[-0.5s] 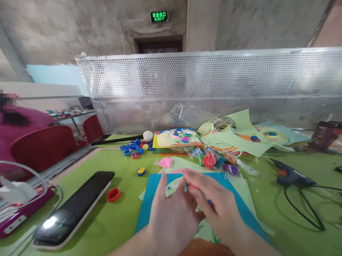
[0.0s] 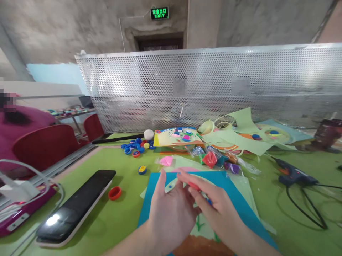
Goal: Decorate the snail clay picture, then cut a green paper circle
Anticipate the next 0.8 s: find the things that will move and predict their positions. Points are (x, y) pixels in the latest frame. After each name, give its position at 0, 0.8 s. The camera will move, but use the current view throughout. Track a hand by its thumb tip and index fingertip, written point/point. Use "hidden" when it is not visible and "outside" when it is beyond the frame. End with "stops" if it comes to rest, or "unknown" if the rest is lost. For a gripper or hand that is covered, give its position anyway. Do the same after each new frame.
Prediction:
left hand: (166, 171)/(190, 174) (161, 167)/(179, 163)
right hand: (192, 189)/(179, 172) (184, 223)/(172, 180)

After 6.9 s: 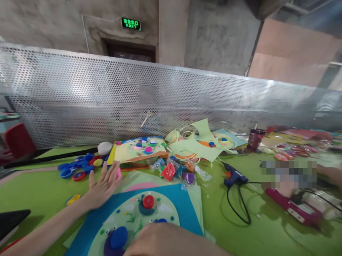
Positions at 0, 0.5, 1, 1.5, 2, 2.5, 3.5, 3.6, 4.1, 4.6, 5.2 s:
left hand: (122, 177)/(122, 163) (125, 178)/(125, 165) (116, 172)/(115, 159) (103, 208)/(108, 189) (103, 206)/(108, 180) (101, 206)/(97, 175) (104, 206)/(105, 173) (105, 206)/(107, 174) (101, 203)/(104, 178) (101, 203)/(102, 192) (117, 178)/(116, 165)
right hand: outside outside outside outside outside outside outside outside outside outside (136, 243)/(124, 255)

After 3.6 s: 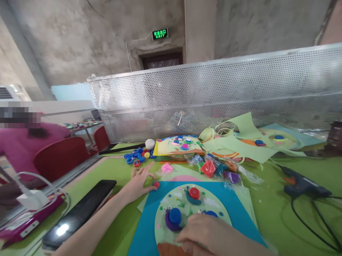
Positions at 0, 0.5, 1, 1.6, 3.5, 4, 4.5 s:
left hand: (157, 186)/(155, 162) (154, 183)/(153, 165) (154, 183)/(153, 175) (163, 166)/(161, 155) unknown
right hand: (184, 245)/(176, 248) (187, 239)/(177, 245) (189, 234)/(178, 243) (190, 216)/(180, 223) outside/(176, 204) (197, 216)/(188, 183) (204, 187)/(197, 174)

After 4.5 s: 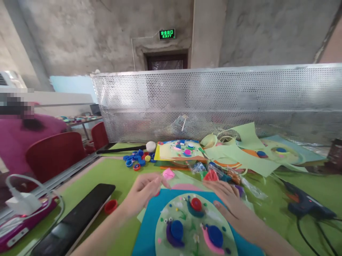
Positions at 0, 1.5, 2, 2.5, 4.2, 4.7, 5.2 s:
plastic bag of purple clay: (239, 191) (239, 191) (239, 191) (239, 191) (235, 189) (229, 195) (219, 193)
right hand: (211, 202)/(202, 186) (215, 207)/(197, 197) (214, 201)/(201, 190) (216, 200)/(204, 190) (234, 183)/(234, 177) (226, 195)/(226, 188) (216, 190)/(220, 192)

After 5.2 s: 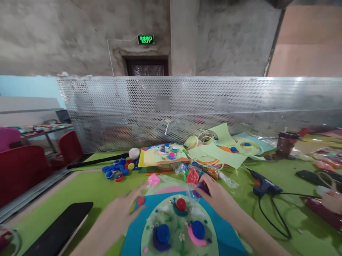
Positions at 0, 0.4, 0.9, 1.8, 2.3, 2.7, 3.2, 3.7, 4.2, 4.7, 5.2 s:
plastic bag of purple clay: (200, 190) (183, 213) (173, 208) (177, 212) (177, 220) (179, 218) (194, 206) (202, 193) (212, 186) stops
tiny piece of purple clay: hidden hidden hidden hidden hidden hidden (162, 218) (161, 214) (165, 218) (169, 221) (173, 225)
right hand: (197, 188)/(201, 190) (186, 202)/(183, 210) (174, 207)/(170, 203) (177, 212)/(172, 204) (179, 213)/(172, 207) (175, 229)/(171, 213) (188, 214)/(186, 203) (199, 192)/(194, 184) (172, 235)/(168, 228) (177, 233)/(168, 229) (178, 231)/(174, 233)

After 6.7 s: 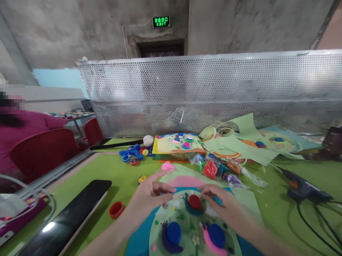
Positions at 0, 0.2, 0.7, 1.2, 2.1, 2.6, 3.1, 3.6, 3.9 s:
left hand: (177, 195)/(168, 172) (177, 192)/(167, 171) (179, 203)/(169, 168) (194, 232)/(199, 224) (171, 187)/(162, 162) (169, 193)/(172, 178) (171, 207)/(177, 184) (169, 212)/(175, 188) (171, 205)/(179, 195)
right hand: (204, 195)/(199, 197) (204, 196)/(199, 199) (200, 205)/(197, 204) (193, 230)/(191, 234) (206, 194)/(202, 196) (204, 193)/(200, 196) (206, 199)/(203, 202) stops

